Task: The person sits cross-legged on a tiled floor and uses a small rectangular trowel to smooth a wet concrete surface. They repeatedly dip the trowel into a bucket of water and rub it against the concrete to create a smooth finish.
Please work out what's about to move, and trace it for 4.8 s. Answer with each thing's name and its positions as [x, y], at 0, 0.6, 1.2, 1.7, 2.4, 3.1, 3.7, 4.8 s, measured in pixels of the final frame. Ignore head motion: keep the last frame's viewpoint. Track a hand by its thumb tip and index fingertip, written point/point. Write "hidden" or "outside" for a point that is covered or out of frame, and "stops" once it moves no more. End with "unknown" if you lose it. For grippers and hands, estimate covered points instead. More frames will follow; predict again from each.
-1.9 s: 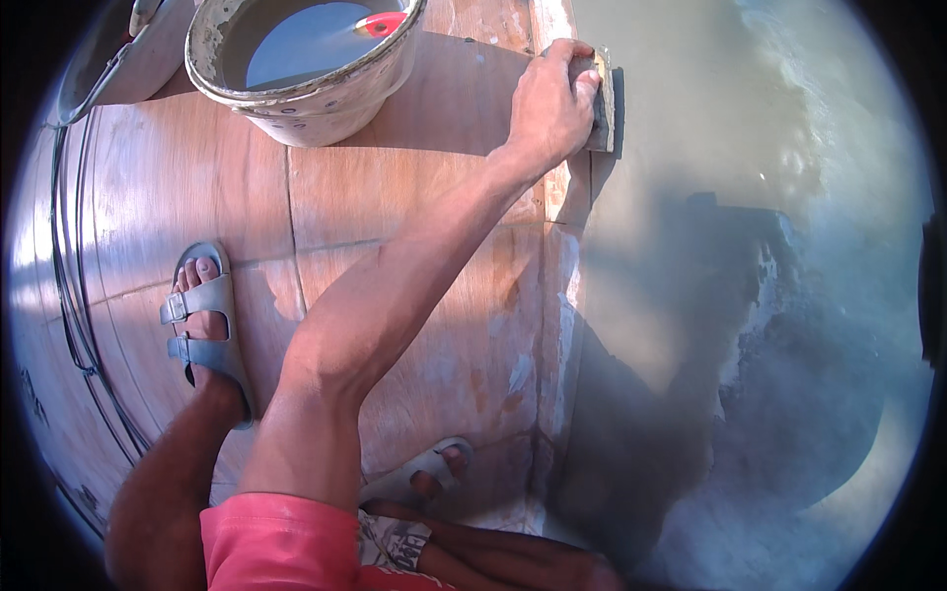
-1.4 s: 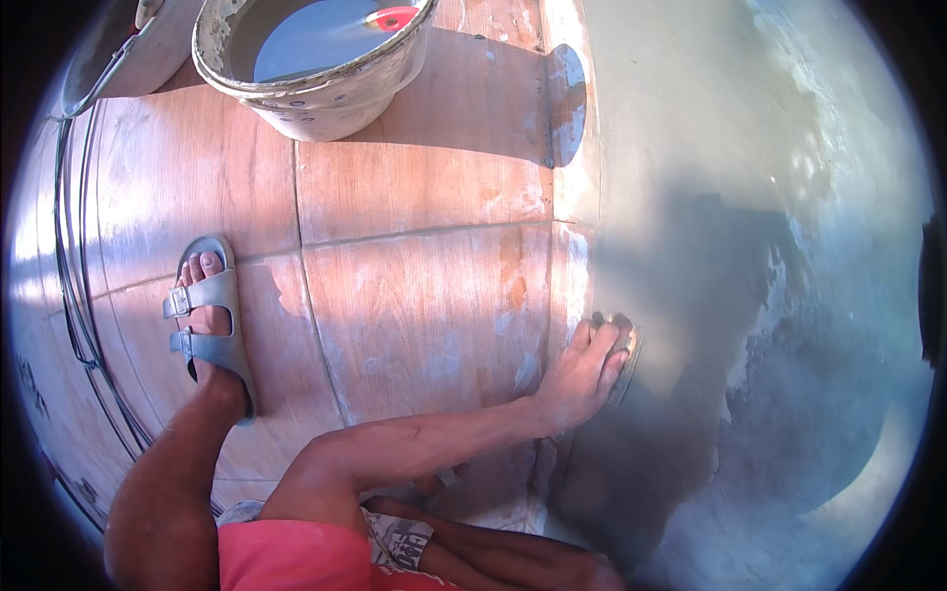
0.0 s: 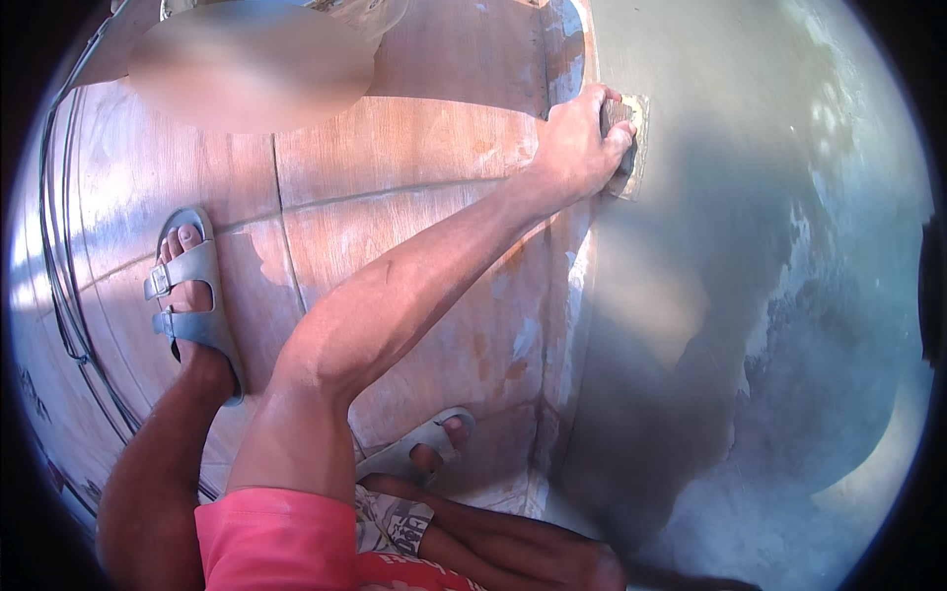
small rectangular trowel with wooden block handle: [624, 140] [628, 151] [596, 379] [638, 185] [632, 93] [642, 168] [639, 258] [632, 321]
left hand: [629, 131]/[607, 106] [634, 151]/[611, 122] [600, 377]/[595, 342] [631, 187]/[612, 155] [625, 72]/[600, 60] [643, 174]/[626, 149] [640, 258]/[635, 227] [635, 312]/[640, 274]

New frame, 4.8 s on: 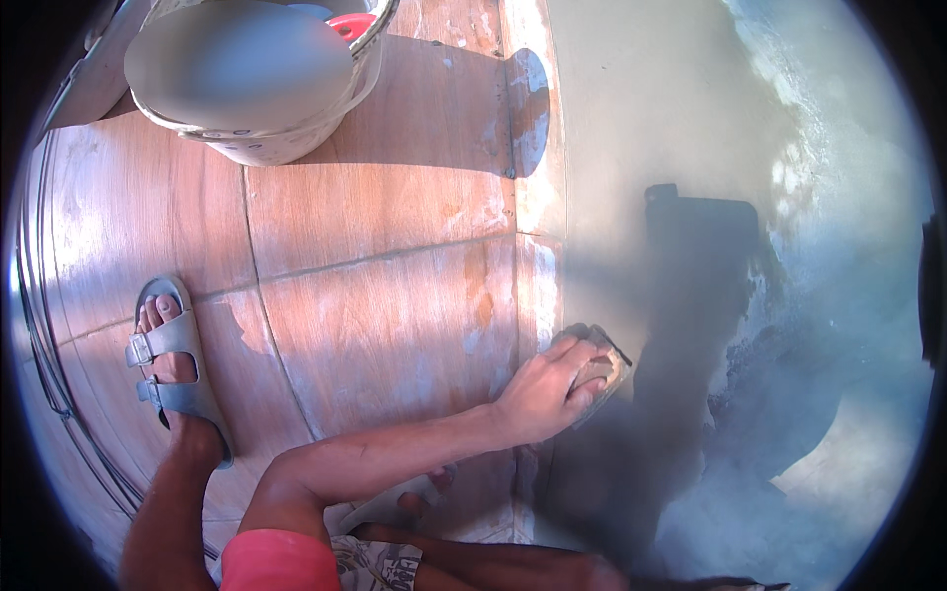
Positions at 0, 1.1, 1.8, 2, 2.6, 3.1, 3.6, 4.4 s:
small rectangular trowel with wooden block handle: [599, 369] [658, 60] [694, 109] [669, 205] [636, 142] [690, 264] [675, 335] [694, 368]
left hand: [602, 361]/[604, 325] [661, 45]/[640, 29] [694, 76]/[688, 59] [676, 172]/[680, 157] [636, 112]/[635, 94] [690, 248]/[704, 216] [670, 328]/[688, 298] [691, 365]/[705, 335]
right hand: [761, 586]/outside [748, 584]/outside [754, 586]/outside [752, 588]/outside [752, 588]/outside [746, 589]/outside outside [744, 584]/outside

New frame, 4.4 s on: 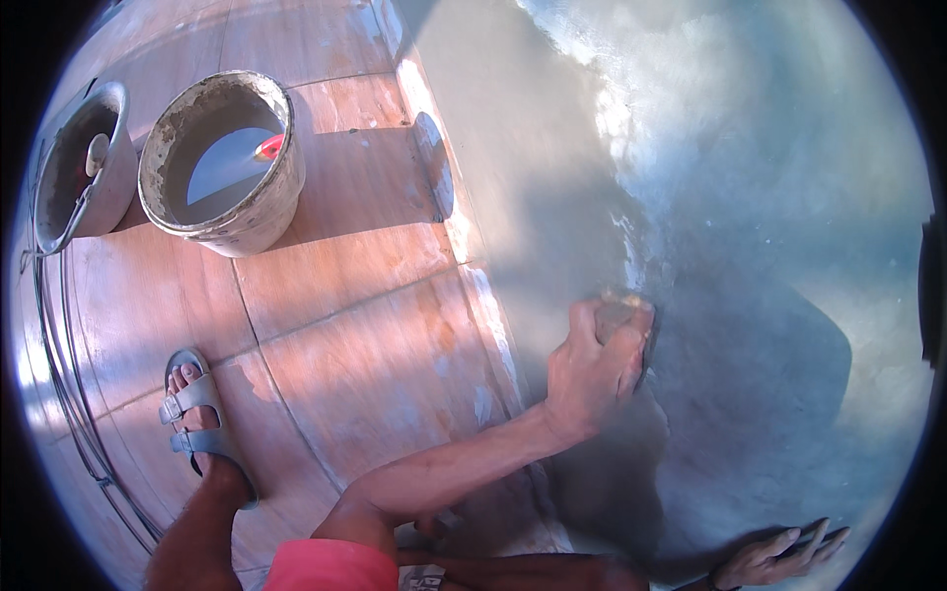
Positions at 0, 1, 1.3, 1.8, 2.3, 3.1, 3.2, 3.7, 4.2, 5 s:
small rectangular trowel with wooden block handle: [623, 325] [565, 250] [568, 279] [543, 200] [616, 269] [525, 182] [537, 252] [623, 249] [659, 380] [459, 39]
left hand: [620, 323]/[621, 291] [572, 260]/[568, 234] [565, 277]/[567, 251] [538, 195]/[532, 172] [614, 280]/[621, 251] [526, 187]/[523, 166] [543, 252]/[540, 229] [620, 269]/[633, 235] [650, 397]/[671, 374] [459, 20]/outside
right hand: [791, 530]/[815, 531] [794, 530]/[820, 532] [787, 530]/[809, 532] [785, 529]/[807, 533] [796, 529]/[824, 527] [795, 522]/[823, 514] [794, 526]/[824, 519] [791, 528]/[821, 528] [794, 525]/[825, 511] [748, 577]/[776, 558]

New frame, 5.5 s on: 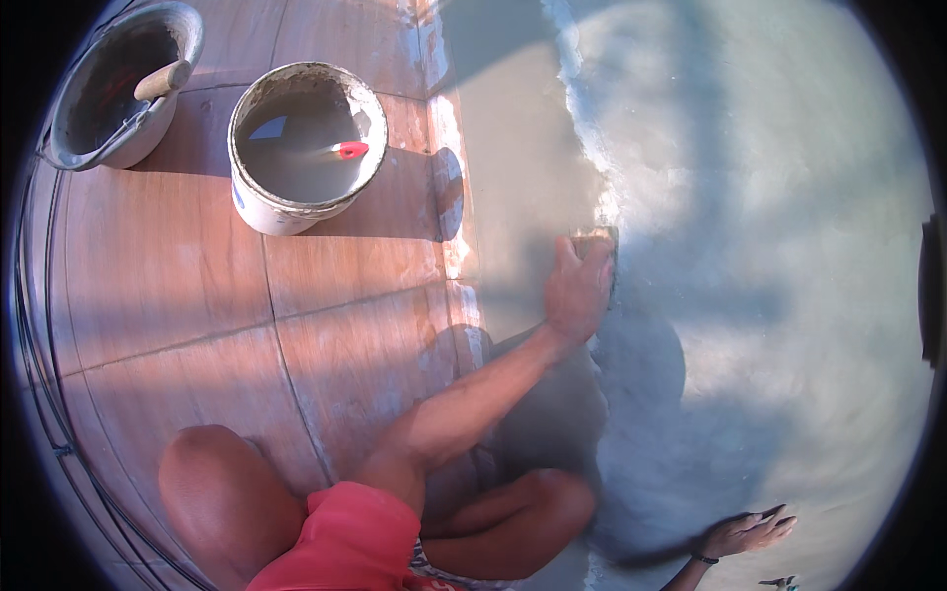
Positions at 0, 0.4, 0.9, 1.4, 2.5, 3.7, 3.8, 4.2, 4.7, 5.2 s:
small rectangular trowel with wooden block handle: [598, 257] [540, 232] [577, 261] [602, 319] [496, 125] [214, 325] [216, 326] [225, 330] [225, 335] [231, 329]
left hand: [608, 270]/[610, 250] [564, 243]/[562, 220] [588, 279]/[592, 254] [604, 323]/[613, 302] [508, 118]/[480, 34] [210, 337]/[211, 272] [212, 336]/[215, 273] [218, 342]/[219, 279] [223, 345]/[221, 283] [225, 340]/[229, 282]
right hand: [764, 515]/[791, 506] [762, 514]/[792, 505] [762, 518]/[793, 510] [763, 520]/[793, 512] [762, 509]/[787, 498] [588, 309]/[587, 261] [590, 333]/[588, 286] [594, 416]/[586, 376] [603, 408]/[598, 369] [620, 463]/[614, 429]

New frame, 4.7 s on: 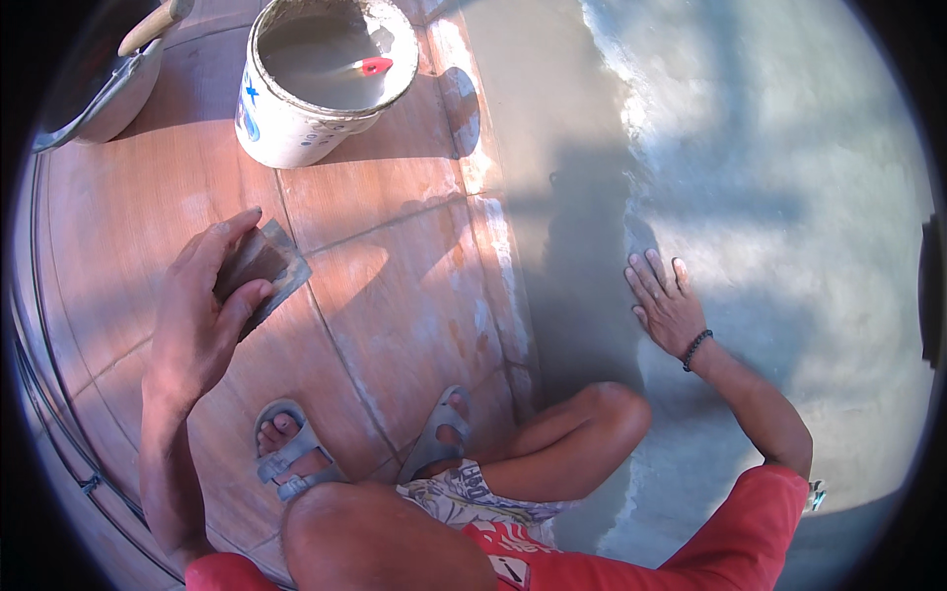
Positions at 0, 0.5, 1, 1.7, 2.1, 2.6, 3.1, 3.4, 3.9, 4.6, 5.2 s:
small rectangular trowel with wooden block handle: [263, 273] [267, 268] [290, 233] [326, 73] [345, 52] [347, 39] [310, 63] [300, 114] [287, 249] [436, 56] [571, 241]
left hand: [261, 286]/[253, 215] [262, 282]/[259, 215] [282, 243]/[281, 174] [311, 66]/[332, 52] [320, 52]/[348, 21] [330, 59]/[329, 18] [317, 92]/[283, 38] [301, 145]/[264, 82] [292, 289]/[239, 201] [452, 38]/[417, 17] [585, 235]/[563, 223]
right hand: [637, 312]/[630, 274] [656, 367]/[648, 334] [645, 382]/[636, 351] [801, 391]/[819, 366] [804, 391]/[821, 366] [804, 391]/[820, 366] [802, 389]/[819, 364] [801, 387]/[818, 362] [800, 384]/[818, 361] [796, 391]/[814, 371] [774, 445]/[794, 435]

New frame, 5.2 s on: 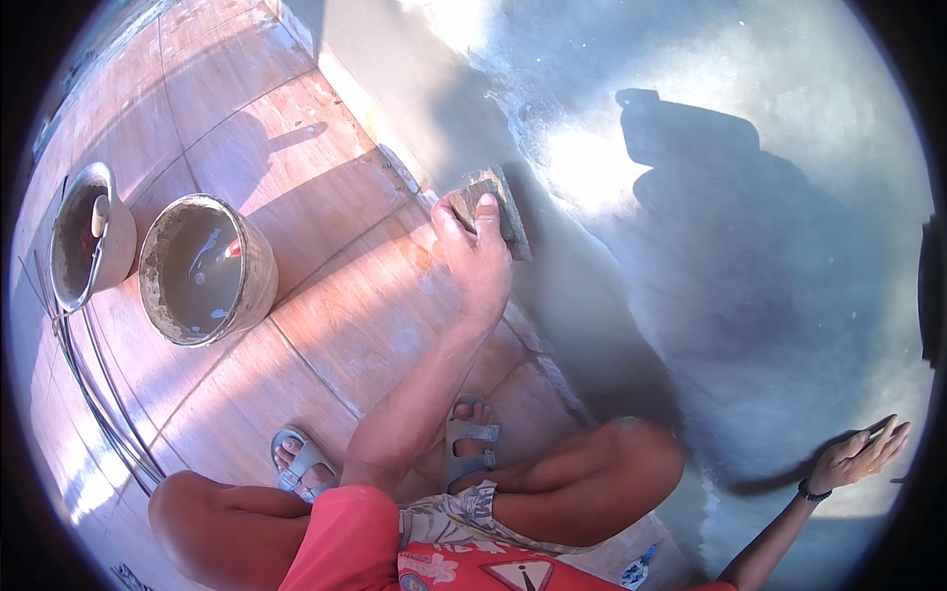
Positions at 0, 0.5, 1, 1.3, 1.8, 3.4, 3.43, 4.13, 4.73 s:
small rectangular trowel with wooden block handle: [488, 211] [565, 241] [649, 311] [668, 316] [584, 262] [599, 236] [597, 239] [661, 316] [591, 320]
left hand: [495, 198]/[476, 193] [613, 272]/[578, 245] [651, 312]/[623, 285] [667, 316]/[639, 286] [618, 271]/[584, 250] [603, 227]/[566, 211] [609, 238]/[572, 222] [659, 338]/[644, 299] [599, 330]/[578, 310]

